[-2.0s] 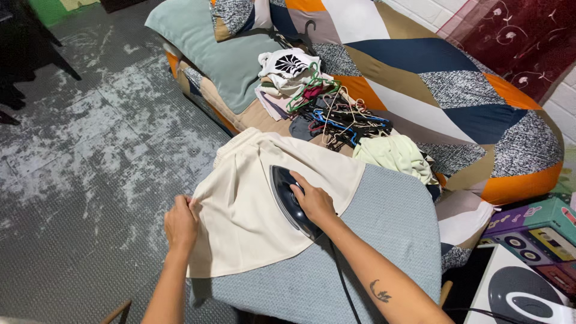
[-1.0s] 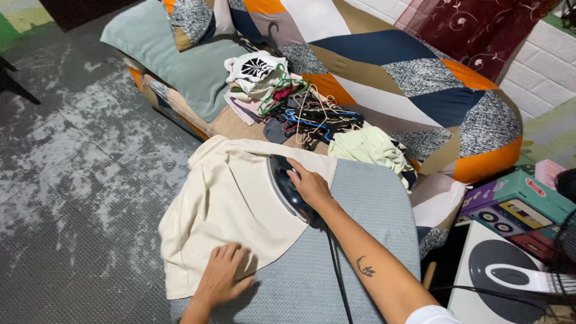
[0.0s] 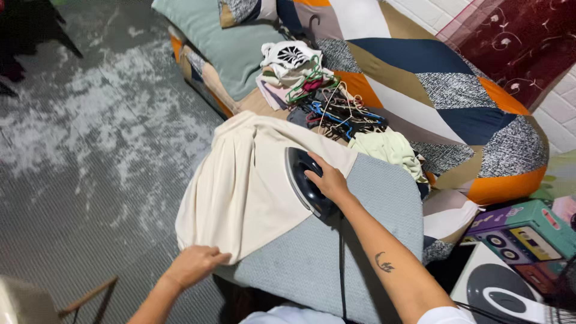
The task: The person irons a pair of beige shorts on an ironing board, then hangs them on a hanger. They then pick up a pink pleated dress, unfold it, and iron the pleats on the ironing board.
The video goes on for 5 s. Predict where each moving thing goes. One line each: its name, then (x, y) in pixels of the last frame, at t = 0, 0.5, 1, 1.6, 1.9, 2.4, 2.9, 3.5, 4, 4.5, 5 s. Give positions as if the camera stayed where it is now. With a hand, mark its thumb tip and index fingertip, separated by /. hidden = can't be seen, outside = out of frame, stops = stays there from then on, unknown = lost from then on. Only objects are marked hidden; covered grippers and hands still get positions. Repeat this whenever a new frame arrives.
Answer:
beige shorts: (252, 184) (260, 176) (266, 171) (259, 171) (265, 165) (267, 180) (273, 178) (262, 177) (258, 204) (271, 189) (267, 187)
black clothes iron: (309, 182) (295, 211) (286, 228) (276, 223) (245, 207) (302, 211) (287, 190) (278, 176) (258, 154) (317, 190) (379, 202)
left hand: (216, 262)/(225, 256) (223, 253)/(222, 244) (214, 190)/(207, 190) (204, 188)/(200, 192) (206, 191)/(203, 193) (234, 134)/(229, 120) (247, 119)/(239, 117) (240, 113)/(237, 116) (236, 121)/(233, 120) (249, 130)/(237, 132) (247, 141)/(239, 122)
right hand: (306, 174)/(310, 153) (302, 215)/(290, 196) (298, 232)/(287, 213) (284, 222)/(281, 198) (249, 206)/(244, 184) (309, 221)/(306, 198) (290, 204)/(289, 183) (279, 191)/(278, 169) (254, 160)/(253, 140) (316, 206)/(313, 186) (393, 206)/(393, 207)

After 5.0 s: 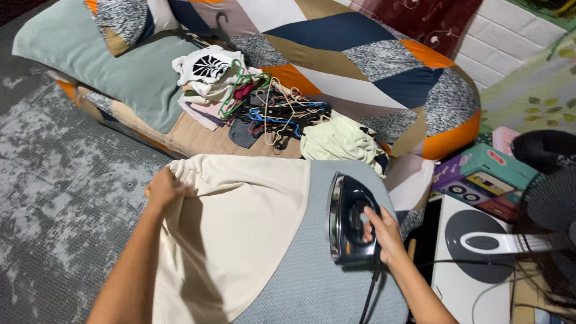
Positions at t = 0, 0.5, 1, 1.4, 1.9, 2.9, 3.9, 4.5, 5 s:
beige shorts: (232, 225) (224, 232) (224, 232) (217, 238) (200, 217) (141, 129) (233, 240) (229, 252) (229, 252)
black clothes iron: (351, 221) (364, 229) (371, 235) (368, 258) (368, 258) (368, 258) (368, 258) (368, 258) (357, 228)
left hand: (191, 187)/(174, 169) (220, 231)/(197, 200) (265, 289)/(254, 259) (255, 295)/(257, 279) (198, 278)/(199, 264) (40, 203)/(30, 203) outside/(291, 302) (278, 277)/(288, 256) (274, 269)/(281, 250)
right hand: (365, 211)/(365, 210) (382, 221)/(372, 221) (392, 248)/(390, 242) (372, 227)/(365, 224) (244, 188)/(235, 189) (158, 20)/(149, 31) (313, 173)/(312, 169) (305, 213)/(301, 202) (377, 236)/(376, 237)

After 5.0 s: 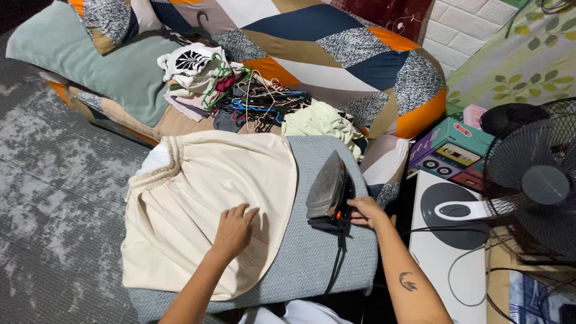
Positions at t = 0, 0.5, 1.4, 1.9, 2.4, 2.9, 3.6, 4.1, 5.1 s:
beige shorts: (209, 207) (209, 207) (220, 204) (219, 201) (205, 197) (206, 203) (207, 193) (213, 203) (211, 203)
black clothes iron: (329, 193) (326, 192) (280, 178) (251, 165) (249, 167) (248, 174) (249, 218) (247, 180) (219, 181)
left hand: (250, 224)/(256, 207) (231, 206)/(234, 187) (188, 163)/(175, 163) (174, 158)/(167, 151) (225, 239)/(226, 229) (229, 235)/(229, 233) (191, 209)/(188, 206) (178, 178)/(160, 161) (166, 171)/(156, 160)
right hand: (349, 202)/(350, 203) (339, 191)/(343, 194) (282, 180)/(287, 166) (251, 168)/(252, 151) (253, 169)/(253, 153) (249, 167)/(262, 161) (251, 219)/(262, 207) (250, 175)/(262, 171) (218, 180)/(232, 171)

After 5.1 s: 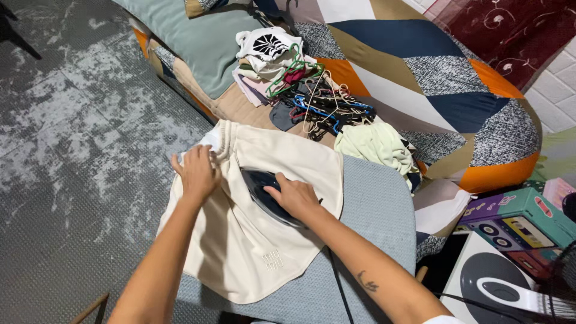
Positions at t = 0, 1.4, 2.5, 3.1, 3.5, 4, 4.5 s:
beige shorts: (250, 209) (238, 210) (245, 214) (252, 211) (253, 209) (254, 212) (258, 206)
black clothes iron: (270, 196) (275, 229) (301, 208) (296, 251) (307, 270) (302, 221) (305, 266)
left hand: (216, 162)/(209, 147) (243, 264)/(250, 259) (269, 317)/(276, 285) (279, 306)/(286, 300) (276, 309)/(280, 305) (252, 240)/(252, 234) (223, 162)/(210, 143)
right hand: (266, 189)/(282, 182) (270, 229)/(285, 215) (298, 198)/(314, 192) (292, 247)/(307, 239) (304, 266)/(324, 262) (298, 208)/(315, 208) (302, 269)/(319, 260)

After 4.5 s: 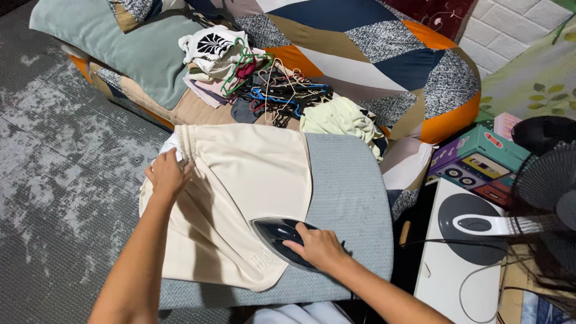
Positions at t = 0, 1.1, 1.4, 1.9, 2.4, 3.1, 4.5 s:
beige shorts: (236, 200) (226, 207) (225, 201) (224, 202) (213, 194) (214, 199) (225, 201)
black clothes iron: (288, 241) (223, 191) (259, 195) (258, 192) (247, 199) (232, 201) (361, 207)
left hand: (192, 165)/(175, 148) (176, 169)/(173, 167) (179, 194)/(176, 165) (197, 223)/(203, 219) (188, 233)/(199, 228) (190, 236)/(196, 232) (251, 228)/(266, 208)
right hand: (286, 244)/(301, 233) (215, 190)/(230, 178) (251, 191)/(268, 184) (252, 185)/(268, 178) (244, 201)/(255, 185) (222, 199)/(237, 186) (387, 193)/(376, 207)

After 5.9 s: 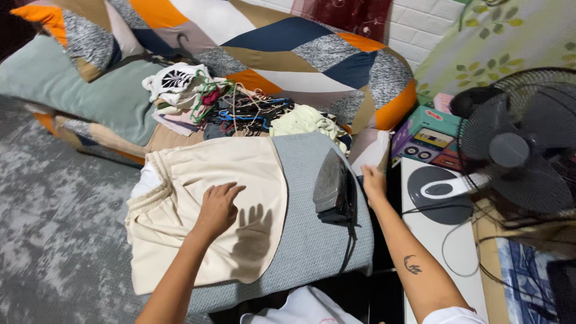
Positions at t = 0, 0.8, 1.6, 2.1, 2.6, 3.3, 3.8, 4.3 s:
beige shorts: (205, 209) (205, 214) (102, 173) (54, 152) (201, 166) (147, 97) (166, 148) (184, 177)
left hand: (231, 208)/(242, 187) (146, 201)/(133, 183) (46, 92)/(54, 102) (33, 27)/(39, 17) (158, 191)/(178, 162) outside outside (97, 116)/(81, 66)
right hand: (364, 165)/(363, 166) (237, 194)/(237, 190) (167, 140)/(171, 134) outside (116, 53)/(115, 24) (263, 8)/outside (314, 22)/(312, 16) (253, 89)/(253, 35)

